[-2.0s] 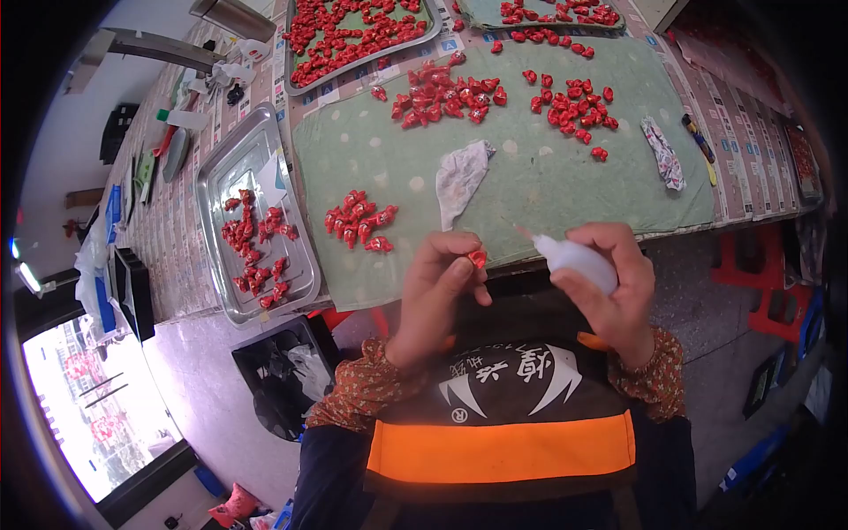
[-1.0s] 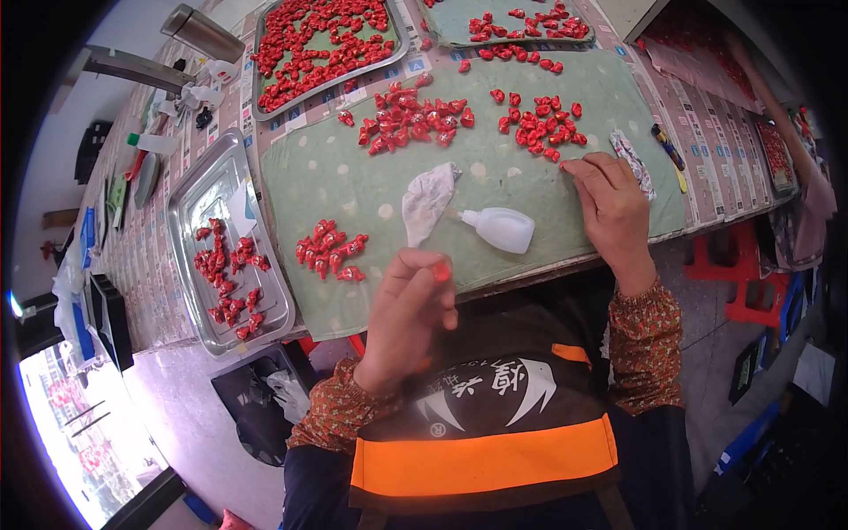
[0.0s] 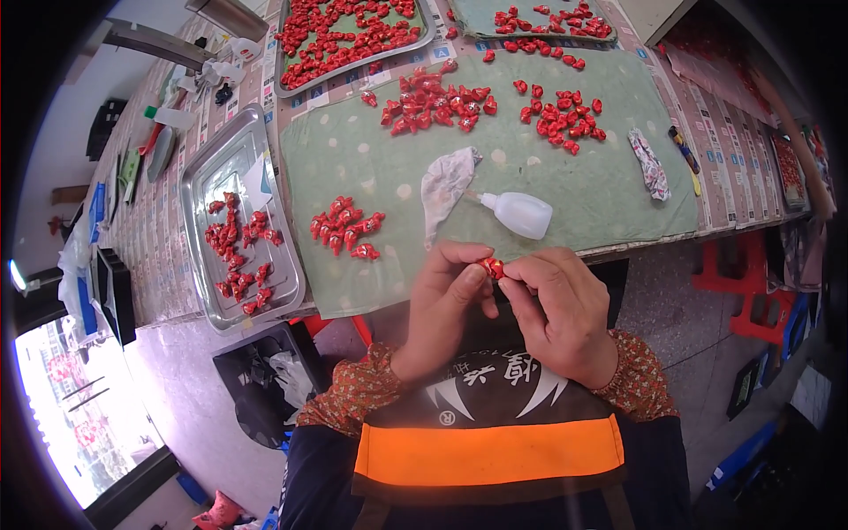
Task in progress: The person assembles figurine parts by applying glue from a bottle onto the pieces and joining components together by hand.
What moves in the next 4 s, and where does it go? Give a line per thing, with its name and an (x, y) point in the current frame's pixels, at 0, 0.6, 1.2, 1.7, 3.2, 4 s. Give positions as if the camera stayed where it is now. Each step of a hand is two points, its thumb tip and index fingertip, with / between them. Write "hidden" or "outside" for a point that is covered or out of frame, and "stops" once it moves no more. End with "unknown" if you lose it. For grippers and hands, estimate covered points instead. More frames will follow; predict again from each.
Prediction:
red figurine body piece: (488, 266) (489, 284) (486, 277) (492, 289) (501, 301) (500, 293)
small red figurine head piece: (498, 269) (495, 285) (495, 279) (501, 292) (510, 301) hidden
left hand: (477, 268)/(485, 251) (480, 292)/(482, 269) (480, 284)/(485, 266) (483, 294)/(489, 278) (487, 304)/(492, 289) (486, 296)/(481, 285)
right hand: (515, 281)/(520, 269) (512, 296)/(516, 288) (510, 291)/(517, 281) (514, 299)/(514, 284) (516, 300)/(525, 302) (517, 297)/(518, 299)

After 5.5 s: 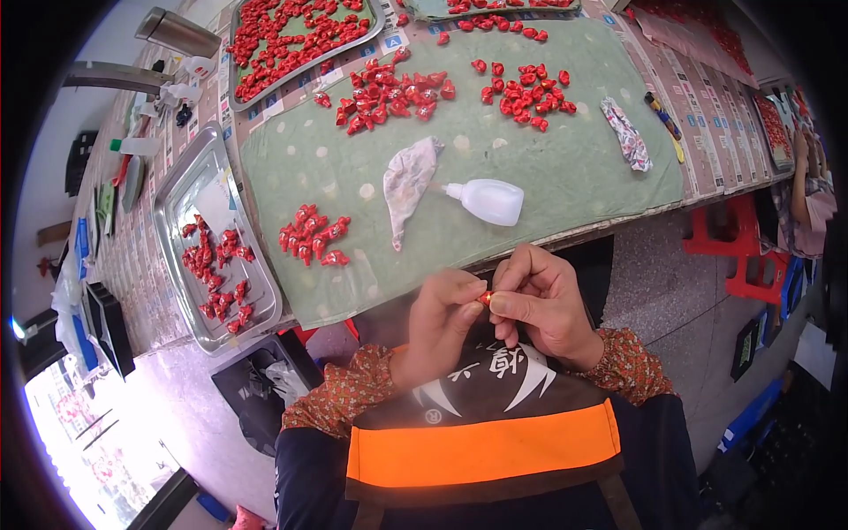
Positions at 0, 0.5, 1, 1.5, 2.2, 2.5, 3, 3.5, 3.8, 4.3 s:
red figurine body piece: (482, 298) (479, 290) (481, 295) (476, 270) (474, 266) (467, 263) (449, 254) (441, 245) (346, 199) hidden
small red figurine head piece: (489, 299) (492, 287) (489, 294) (485, 268) (485, 268) (480, 265) (460, 255) (452, 247) hidden hidden
left hand: (474, 308)/(474, 289) (471, 301)/(478, 279) (470, 304)/(479, 284) (465, 275)/(471, 262) (466, 270)/(466, 267) (462, 268)/(464, 260) (436, 258)/(439, 257) (428, 248)/(431, 246) (341, 205)/(330, 200) (346, 160)/(333, 146)
right hand: (497, 298)/(511, 294) (494, 299)/(503, 278) (492, 302)/(503, 287) (499, 270)/(497, 263) (497, 273)/(491, 263) (494, 269)/(486, 259) (471, 263)/(466, 254) (470, 257)/(460, 240) (494, 243)/(482, 224) (522, 220)/(517, 203)

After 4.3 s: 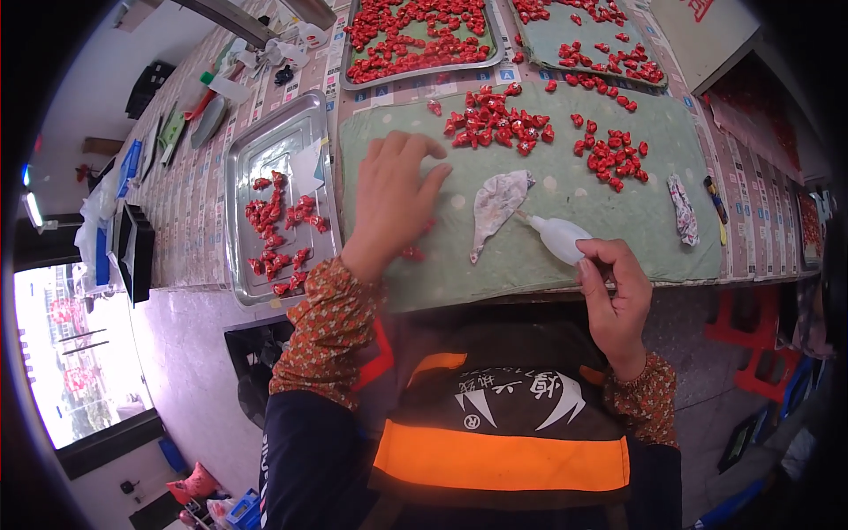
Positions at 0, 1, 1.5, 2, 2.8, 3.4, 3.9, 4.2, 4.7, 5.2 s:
white plastic glue bottle: (563, 240) (553, 236) (592, 280) (587, 313) (574, 338) stops
red figurine body piece: hidden (499, 201) (501, 259) (496, 268) (509, 284) (514, 286) (515, 286) (512, 284) (509, 282) hidden
left hand: (442, 168)/(434, 152) (498, 213)/(495, 190) (496, 262)/(501, 249) (475, 253)/(495, 266) (493, 272)/(514, 281) (496, 273)/(520, 281) (497, 274)/(514, 288) (495, 271)/(508, 287) (491, 270)/(508, 271) unknown
right hand: (586, 264)/(585, 249) (558, 254)/(565, 214) (588, 296)/(588, 260) (573, 329)/(584, 288) (553, 345)/(573, 319) stops

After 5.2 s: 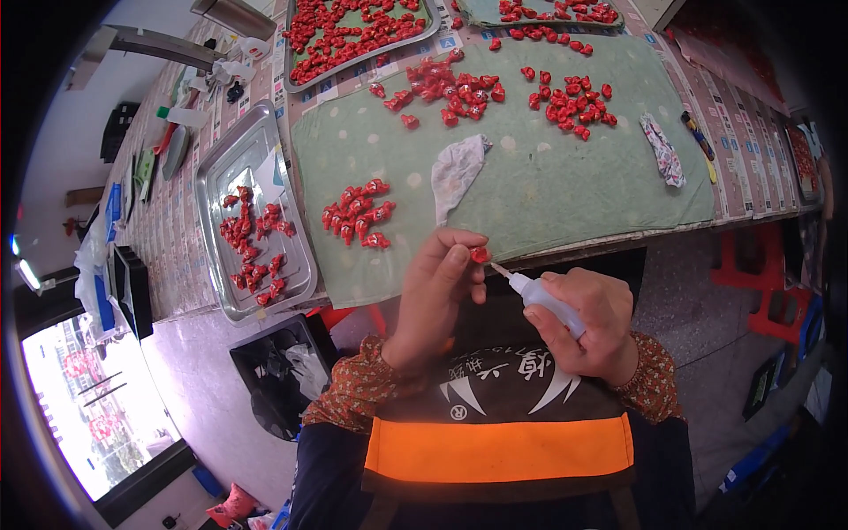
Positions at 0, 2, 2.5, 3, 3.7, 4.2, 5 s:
white plastic glue bottle: (549, 303) (541, 212) stops
red figurine body piece: hidden (432, 216) (468, 231) (490, 235) (497, 256) (505, 262) (507, 285)
small red figurine head piece: (583, 132) (583, 132) (580, 122) (512, 229) (500, 261) (511, 263) (513, 286)
right hand: (533, 311)/(550, 282) (572, 176)/(577, 160) (592, 132)/(588, 119) (539, 238)/(537, 224) (520, 271)/(519, 260) (521, 273)/(525, 259) (520, 293)/(530, 287)

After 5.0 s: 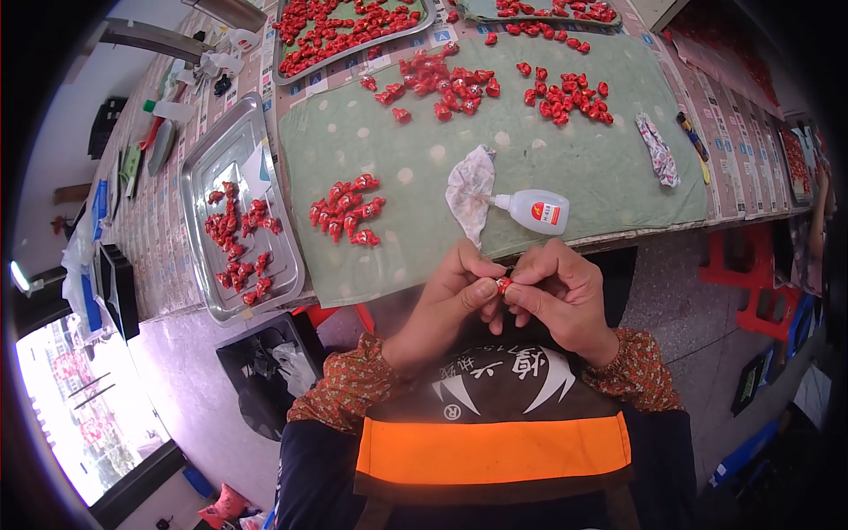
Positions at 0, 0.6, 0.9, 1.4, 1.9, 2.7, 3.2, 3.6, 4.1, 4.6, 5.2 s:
white plastic glue bottle: (537, 211) (537, 211) (537, 211) (537, 211) (537, 211) (537, 211) (537, 211) (528, 208) (563, 217) (556, 272) (554, 300)
red figurine body piece: (501, 284) (504, 286) (504, 285) (498, 283) (498, 279) (336, 169) stops
small red figurine head piece: (507, 285) (510, 286) (510, 285) (509, 287) (508, 280) hidden hidden hidden (330, 176) stops
red figurine body piece: (401, 115) (401, 115) (401, 115) (401, 115) (401, 115) (401, 115) (401, 115) (409, 138) (421, 175) (461, 236) (469, 248)
left hand: (488, 282)/(493, 275) (492, 286)/(494, 277) (490, 285)/(493, 275) (492, 290)/(495, 270) (492, 287)/(496, 268) (338, 176)/(331, 168) (385, 144)/(385, 123) (403, 129)/(397, 119) (435, 180)/(430, 170) (440, 224)/(456, 218) (453, 248)/(467, 240)
right hand: (514, 291)/(524, 286) (516, 294)/(529, 286) (515, 295)/(526, 287) (511, 298)/(525, 285) (512, 293)/(522, 280) (529, 256)/(524, 252) (563, 223)/(566, 206) (544, 229)/(532, 187) (548, 234)/(557, 196) (535, 286)/(546, 240) (532, 304)/(550, 272)

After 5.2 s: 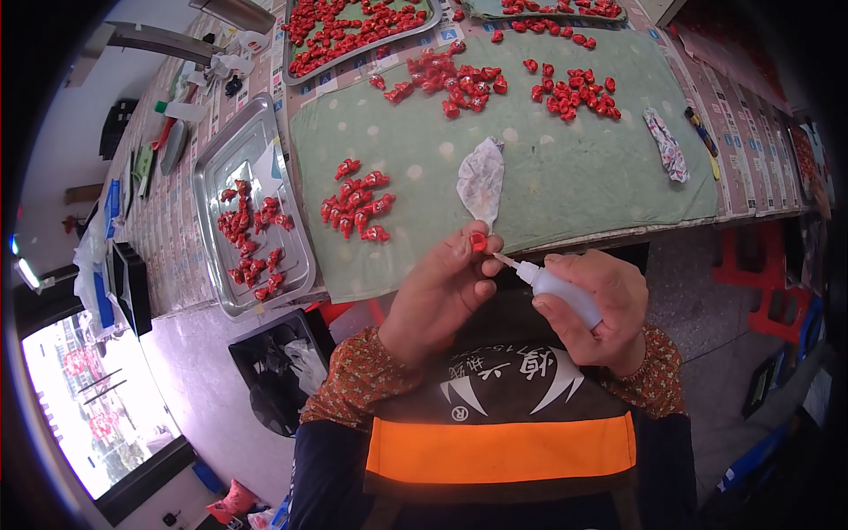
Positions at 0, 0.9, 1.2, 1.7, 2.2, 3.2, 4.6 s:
white plastic glue bottle: (562, 294) (555, 291) (556, 289) (555, 289) (555, 291) (554, 291) (548, 198)
red figurine body piece: (478, 242) (484, 246) (485, 248) (485, 249) (482, 248) (476, 242) (464, 222)
left hand: (462, 243)/(477, 235) (468, 250)/(485, 241) (468, 249)/(485, 244) (468, 249)/(485, 243) (466, 243)/(479, 245) (465, 251)/(465, 232) (447, 220)/(466, 209)
right hand: (540, 299)/(558, 266) (537, 295)/(550, 263) (537, 292)/(551, 260) (537, 292)/(551, 261) (537, 295)/(550, 262) (537, 294)/(550, 264) (584, 127)/(593, 117)

